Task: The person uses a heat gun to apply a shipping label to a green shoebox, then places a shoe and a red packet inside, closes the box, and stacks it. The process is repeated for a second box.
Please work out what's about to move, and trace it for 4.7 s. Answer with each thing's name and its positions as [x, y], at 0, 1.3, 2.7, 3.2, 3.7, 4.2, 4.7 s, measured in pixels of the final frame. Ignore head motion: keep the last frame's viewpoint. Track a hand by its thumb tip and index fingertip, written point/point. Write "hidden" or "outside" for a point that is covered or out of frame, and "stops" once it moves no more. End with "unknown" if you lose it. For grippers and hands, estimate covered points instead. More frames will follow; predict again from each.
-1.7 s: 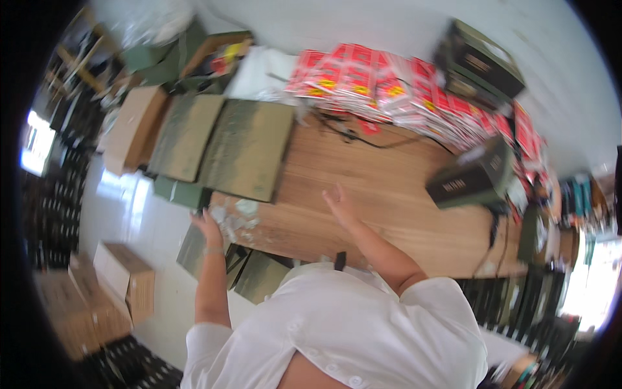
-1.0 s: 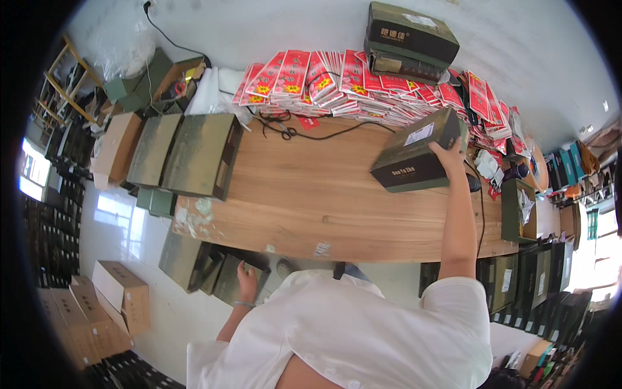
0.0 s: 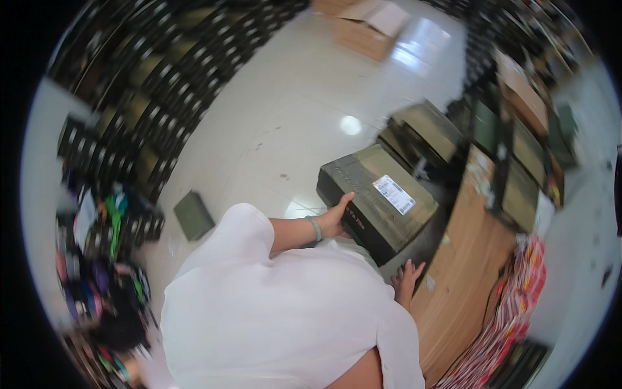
green shoebox with white shipping label: [377, 202] [211, 168] hidden hidden hidden hidden hidden
plain olive-green shoebox: [428, 131] [428, 131] [433, 124] [437, 116] [472, 228] [459, 311] [461, 306]
left hand: [350, 194]/[359, 208] [340, 191]/[337, 181] [407, 118]/[402, 124] [402, 107]/[399, 111] [430, 213]/[430, 215] [476, 285]/[476, 281] [482, 259]/[470, 254]
right hand: [409, 263]/[421, 264] [425, 256]/[429, 258] [436, 238]/[442, 249] [438, 220]/[443, 235] [414, 261]/[410, 261] [404, 318]/[400, 322] [426, 335]/[421, 325]

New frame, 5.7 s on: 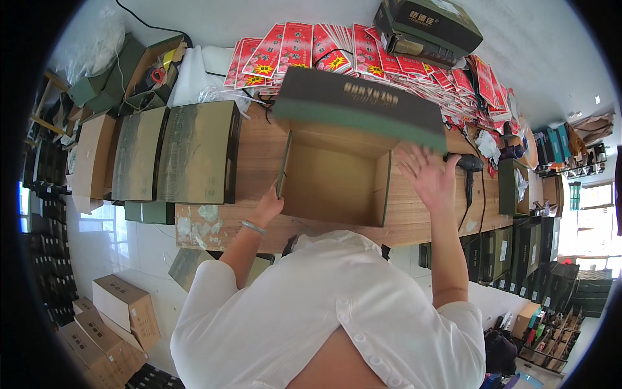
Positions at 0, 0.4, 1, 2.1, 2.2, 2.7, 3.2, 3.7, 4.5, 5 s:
plain olive-green shoebox: [338, 167] [325, 164] [297, 170] [305, 167] stops
worn green shoebox with white shipping label: [498, 253] [498, 253] [498, 253] [491, 254] [491, 254] [487, 261] [494, 263] stops
left hand: [283, 195]/[276, 176] [266, 210]/[261, 190] [241, 211]/[231, 196] [386, 241]/[384, 226] [388, 241]/[386, 227] [399, 242]/[398, 228] [401, 244]/[401, 231] [419, 237]/[420, 225] [415, 240]/[415, 229] [424, 236]/[425, 225]

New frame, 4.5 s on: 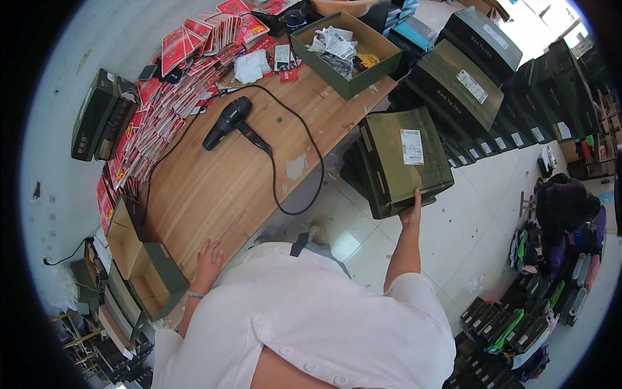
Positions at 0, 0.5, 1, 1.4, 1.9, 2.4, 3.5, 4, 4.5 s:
worn green shoebox with white shipping label: [406, 158] [412, 156] [399, 193] [272, 232] [185, 215] [207, 204] [195, 210] [164, 212] [187, 197]
left hand: [221, 253]/[218, 242] [220, 245]/[218, 234] [233, 236]/[233, 226] [231, 208]/[247, 205] [191, 238]/[187, 237] [196, 243]/[203, 248] [195, 240]/[193, 244] [202, 238]/[208, 238] [202, 228]/[207, 231]
right hand: [419, 190]/[410, 186] [429, 183]/[425, 182] [443, 229]/[437, 220] [353, 274]/[356, 265] [257, 196]/[267, 183] [395, 226]/[381, 230] [247, 203]/[258, 202] [238, 154]/[254, 143] [271, 144]/[266, 136]

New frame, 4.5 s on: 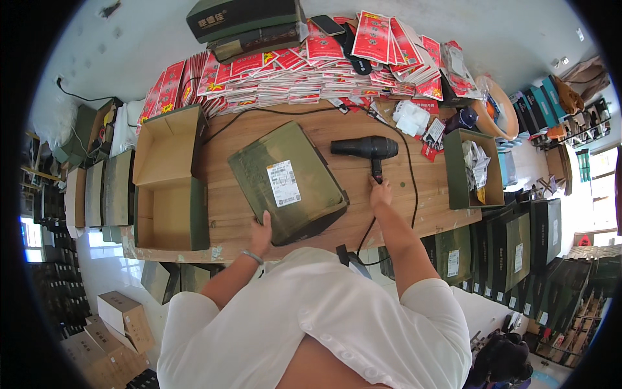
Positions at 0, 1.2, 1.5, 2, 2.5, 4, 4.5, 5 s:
worn green shoebox with white shipping label: [288, 184] [321, 151] stops
black hair dryer: [370, 148] [402, 134] stops
white patterned tissue paper: hidden [286, 187] [286, 187] [288, 176] [293, 171] [162, 216] [169, 176] [137, 160]
tan boot: hidden [312, 196] [312, 196] [317, 190] [324, 186] [300, 178] stops
left hand: [269, 213]/[264, 214] [263, 208]/[269, 205] [288, 215]/[283, 206] [297, 189]/[289, 191] [296, 185]/[295, 188] [146, 245]/[140, 238] [166, 233]/[176, 219] [126, 198]/[125, 196]
right hand: [373, 189]/[372, 177] [365, 168]/[362, 166] [330, 213]/[321, 193] [341, 208]/[338, 184] [349, 198]/[353, 176] [171, 180]/[171, 173] [172, 101]/[170, 102] [148, 96]/[153, 87]

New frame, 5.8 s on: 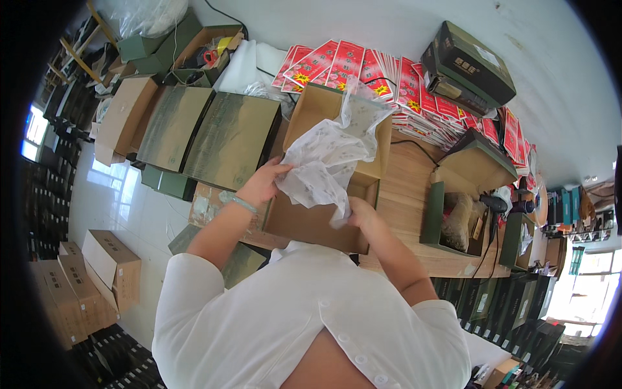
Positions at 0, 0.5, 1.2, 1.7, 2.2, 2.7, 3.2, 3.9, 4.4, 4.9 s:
white patterned tissue paper: [330, 154] [351, 48] [328, 167] [326, 172] [327, 172] [321, 168] [323, 172] [348, 169] stops
tan boot: [457, 220] [457, 220] [457, 220] [457, 220] [457, 220] [457, 220] [457, 220] [457, 220] [442, 210] [468, 192]
left hand: [287, 162]/[288, 158] [294, 42]/[288, 45] [284, 192]/[280, 179] [282, 211]/[281, 203] [297, 242]/[314, 213] [302, 217]/[299, 196] [299, 196]/[286, 176] [285, 219]/[286, 193] [270, 208]/[256, 191] [278, 206]/[266, 190]
right hand: [339, 191]/[332, 194] [433, 78]/[436, 52] [360, 216]/[358, 198] [344, 233]/[348, 208] [330, 244]/[334, 209] [330, 227]/[333, 202] [334, 208]/[342, 188] [387, 219]/[408, 199] [438, 237]/[455, 224] [460, 226]/[478, 217]

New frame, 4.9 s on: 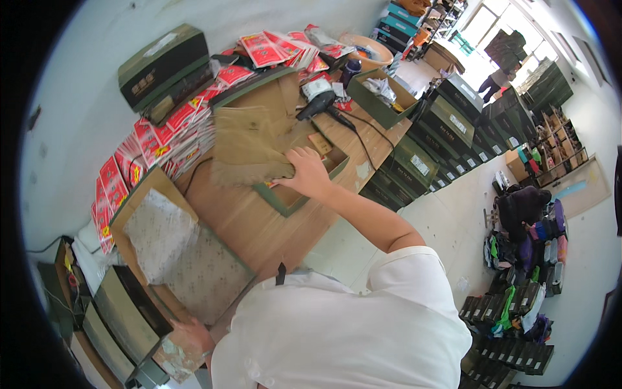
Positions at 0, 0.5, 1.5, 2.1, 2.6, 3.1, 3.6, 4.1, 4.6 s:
tan boot: [249, 154] [197, 289] [202, 289] hidden hidden hidden hidden hidden hidden
left hand: [187, 317]/[169, 318] [186, 325]/[173, 321] [186, 310]/[175, 304] [354, 248]/[354, 225] [398, 231]/[411, 211] [393, 237]/[411, 230] [377, 257]/[394, 253] [386, 262]/[403, 263] [380, 253]/[394, 255]
right hand: [277, 183]/[283, 157] [221, 294]/[194, 288] [321, 273]/[323, 253] [422, 311]/[424, 310] [408, 342]/[416, 345] [349, 328]/[358, 338] [276, 323]/[275, 333] [282, 327]/[282, 338] [268, 304]/[267, 313]

